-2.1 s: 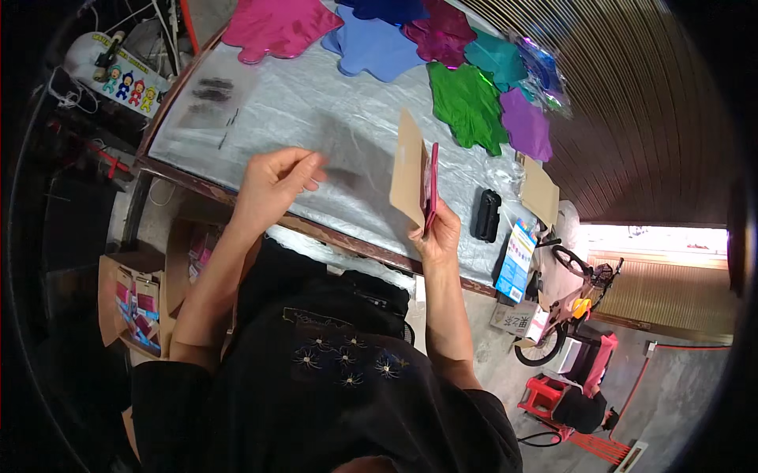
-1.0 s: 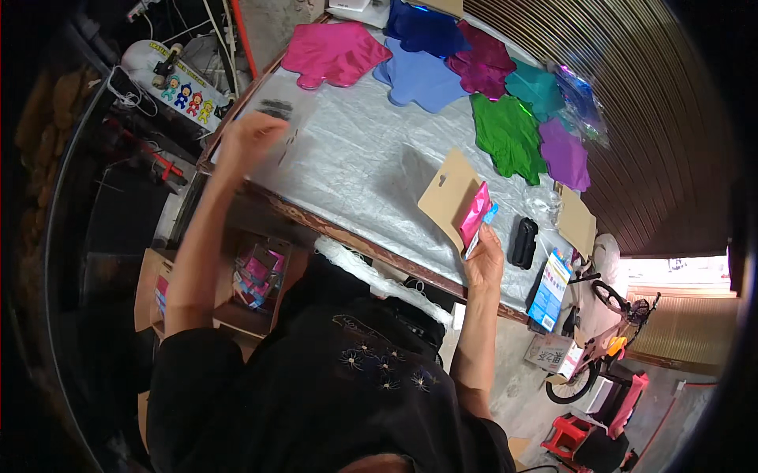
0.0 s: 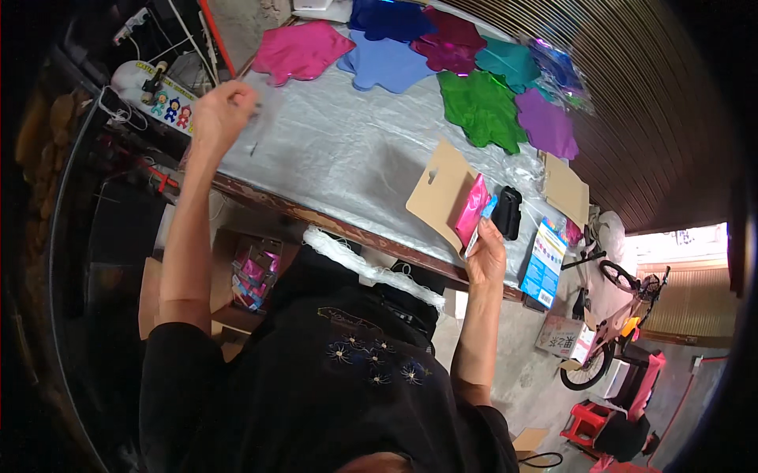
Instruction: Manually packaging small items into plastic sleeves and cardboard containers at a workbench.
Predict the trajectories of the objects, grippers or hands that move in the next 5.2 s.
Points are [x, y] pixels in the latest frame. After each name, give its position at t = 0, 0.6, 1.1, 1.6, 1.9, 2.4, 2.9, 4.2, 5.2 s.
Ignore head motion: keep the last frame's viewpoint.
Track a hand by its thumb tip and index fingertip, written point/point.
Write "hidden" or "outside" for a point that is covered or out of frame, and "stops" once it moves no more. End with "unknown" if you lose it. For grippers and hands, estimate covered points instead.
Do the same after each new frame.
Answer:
cardboard backing card with folded pink foil balloon: [455, 201] [466, 215] [483, 206] [434, 193] [423, 194] [425, 182] [413, 183] [403, 145] [407, 161]
clear plastic sleeve: [245, 118] [353, 155] [363, 166] [376, 168] [376, 172] [385, 172] [384, 170] [388, 136] [391, 155]
left hand: [255, 94]/[250, 91] [364, 169]/[351, 153] [367, 179]/[353, 162] [378, 176]/[366, 165] [374, 170]/[366, 165] [382, 177]/[373, 175] [383, 178]/[375, 177] [376, 224]/[363, 209] [418, 225]/[410, 168]
right hand: [483, 224]/[475, 207] [494, 233]/[486, 220] [498, 223]/[488, 206] [470, 204]/[463, 201] [459, 195]/[455, 199] [456, 183]/[454, 185] [440, 189]/[437, 191] [440, 157]/[428, 152] [435, 186]/[422, 178]

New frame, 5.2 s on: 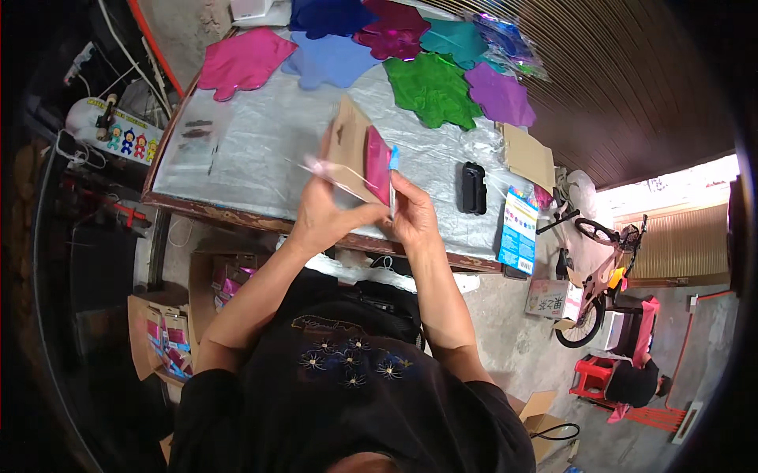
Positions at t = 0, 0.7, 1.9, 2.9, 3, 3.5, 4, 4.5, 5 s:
cardboard backing card with folded pink foil balloon: [361, 154] [353, 150] [318, 215] [334, 155] [335, 152] [332, 158] [332, 158] [327, 163] [323, 165]
clear plastic sleeve: [345, 151] [343, 136] [292, 217] [327, 145] [328, 141] [327, 148] [326, 148] [321, 152] [318, 156]
left hand: [382, 216]/[365, 161] [325, 171]/[350, 153] [334, 225]/[342, 205] [344, 202]/[350, 187] [341, 201]/[346, 185] [338, 203]/[342, 192] [338, 205]/[343, 199] [346, 207]/[345, 197] [356, 198]/[348, 186]
right hand: [393, 174]/[379, 168] [392, 173]/[386, 165] [392, 221]/[388, 186] [393, 187]/[385, 180] [395, 187]/[388, 179] [392, 185]/[380, 173] [396, 189]/[395, 193] [391, 186]/[385, 178] [384, 192]/[382, 189]

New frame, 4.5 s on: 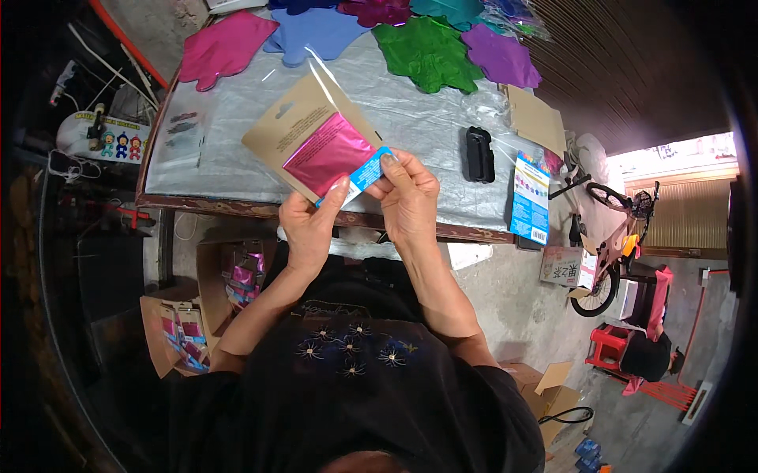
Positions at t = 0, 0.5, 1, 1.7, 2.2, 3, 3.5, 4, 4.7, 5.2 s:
cardboard backing card with folded pink foil balloon: [317, 140] [313, 143] [312, 147] [314, 147] [324, 145] [351, 136] [346, 127] [387, 193] [361, 180] [360, 182]
clear plastic sleeve: [310, 129] [307, 134] [306, 138] [308, 138] [317, 136] [347, 127] [342, 119] [397, 187] [356, 180] [353, 184]
left hand: [342, 184]/[340, 175] [352, 175]/[342, 163] [352, 176]/[345, 164] [348, 178]/[345, 170] [348, 203]/[350, 196] [345, 190]/[355, 183] [341, 187]/[351, 182] [334, 201]/[341, 184] [393, 241]/[364, 132] [369, 216]/[352, 150]
right hand: [389, 158]/[382, 150] [382, 165]/[380, 163] [377, 163]/[379, 167] [391, 161]/[380, 163] [393, 163]/[387, 162] [414, 162]/[409, 162] [411, 161]/[407, 161] [398, 181]/[375, 164] [394, 169]/[381, 164] [411, 162]/[405, 160]

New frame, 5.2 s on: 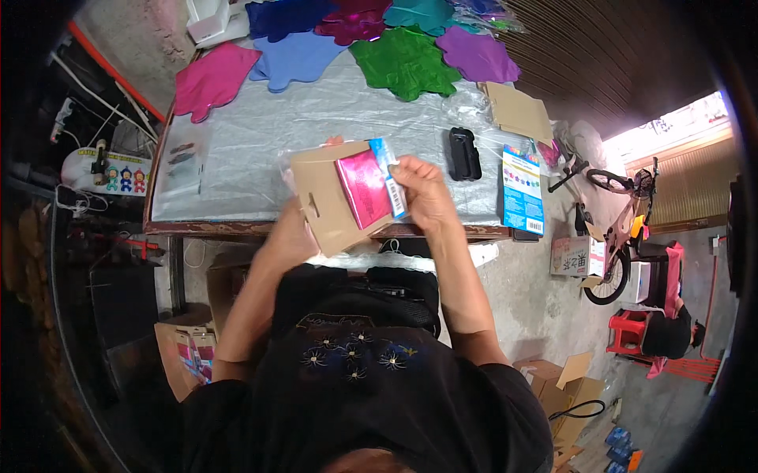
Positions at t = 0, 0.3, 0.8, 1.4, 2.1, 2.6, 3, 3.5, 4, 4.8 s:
cardboard backing card with folded pink foil balloon: [348, 193] [372, 189] [357, 181] [358, 187] [360, 200] [347, 150] [353, 143] [356, 149] [354, 151] [360, 112]
clear plastic sleeve: [341, 195] [367, 195] [355, 186] [356, 192] [358, 203] [347, 154] [353, 146] [357, 154] [355, 155] [359, 116]
left hand: [359, 223]/[336, 162] [313, 163]/[321, 152] [345, 145]/[358, 153] [352, 151]/[360, 159] [359, 156]/[367, 163] [328, 118]/[339, 126] [333, 122]/[344, 126] [328, 110]/[337, 113] [343, 130]/[349, 131] [345, 161]/[344, 130]
right hand: [395, 168]/[390, 166] [409, 154]/[411, 153] [409, 142]/[402, 139] [396, 156]/[393, 154] [381, 154]/[383, 154] [408, 108]/[407, 129] [387, 114]/[389, 130] [391, 140]/[390, 149] [390, 147]/[387, 151] [384, 153]/[379, 156]

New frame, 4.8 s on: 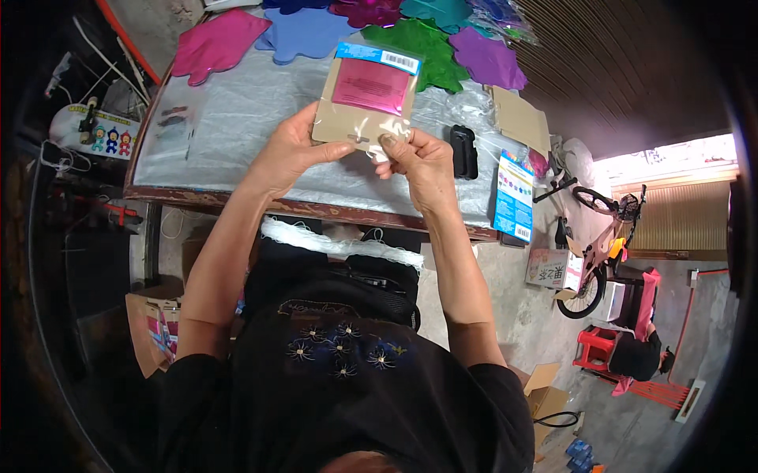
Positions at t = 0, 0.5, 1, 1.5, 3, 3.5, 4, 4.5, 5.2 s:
cardboard backing card with folded pink foil balloon: [368, 96] [362, 127] [349, 133] [335, 140] [357, 161] [362, 159] [363, 162] [367, 171] [362, 178]
clear plastic sleeve: [367, 101] [358, 127] [346, 132] [335, 140] [357, 161] [362, 159] [363, 162] [367, 171] [363, 178]
left hand: [347, 143]/[349, 112] [310, 129]/[329, 108] [312, 131]/[310, 101] [306, 125]/[318, 113] [309, 156]/[328, 113] [309, 154]/[314, 104] [312, 154]/[329, 122] [317, 143]/[325, 140] [318, 149]/[324, 151]
right hand: [387, 141]/[380, 144] [424, 144]/[415, 143] [405, 148]/[395, 150] [390, 169]/[381, 168] [412, 179]/[404, 177] [415, 178]/[409, 176] [416, 180]/[411, 178] [421, 185]/[417, 183] [415, 186]/[412, 186]

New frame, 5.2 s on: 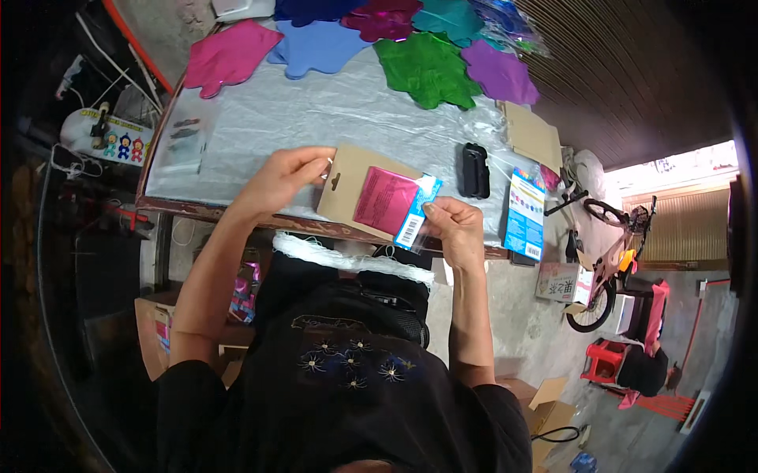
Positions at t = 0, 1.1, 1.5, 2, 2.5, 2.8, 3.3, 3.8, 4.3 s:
cardboard backing card with folded pink foil balloon: [378, 196] [391, 197] [393, 195] [399, 190] [397, 200] [404, 189] [401, 188] [381, 179] [372, 212]
clear plastic sleeve: [379, 196] [393, 198] [396, 196] [401, 191] [401, 201] [407, 190] [405, 189] [385, 180] [374, 210]
left hand: [335, 167]/[340, 168] [338, 175]/[345, 149] [343, 189]/[355, 138] [339, 186]/[342, 190] [351, 160]/[356, 173] [353, 171]/[355, 183] [356, 201]/[362, 175] [379, 261]/[386, 155] [356, 180]/[367, 166]
right hand: [430, 206]/[427, 205] [441, 207]/[437, 206] [444, 206]/[441, 204] [451, 202]/[449, 200] [448, 208]/[447, 204] [455, 203]/[453, 201] [455, 196]/[454, 193] [430, 183]/[426, 183] [417, 186]/[416, 183]

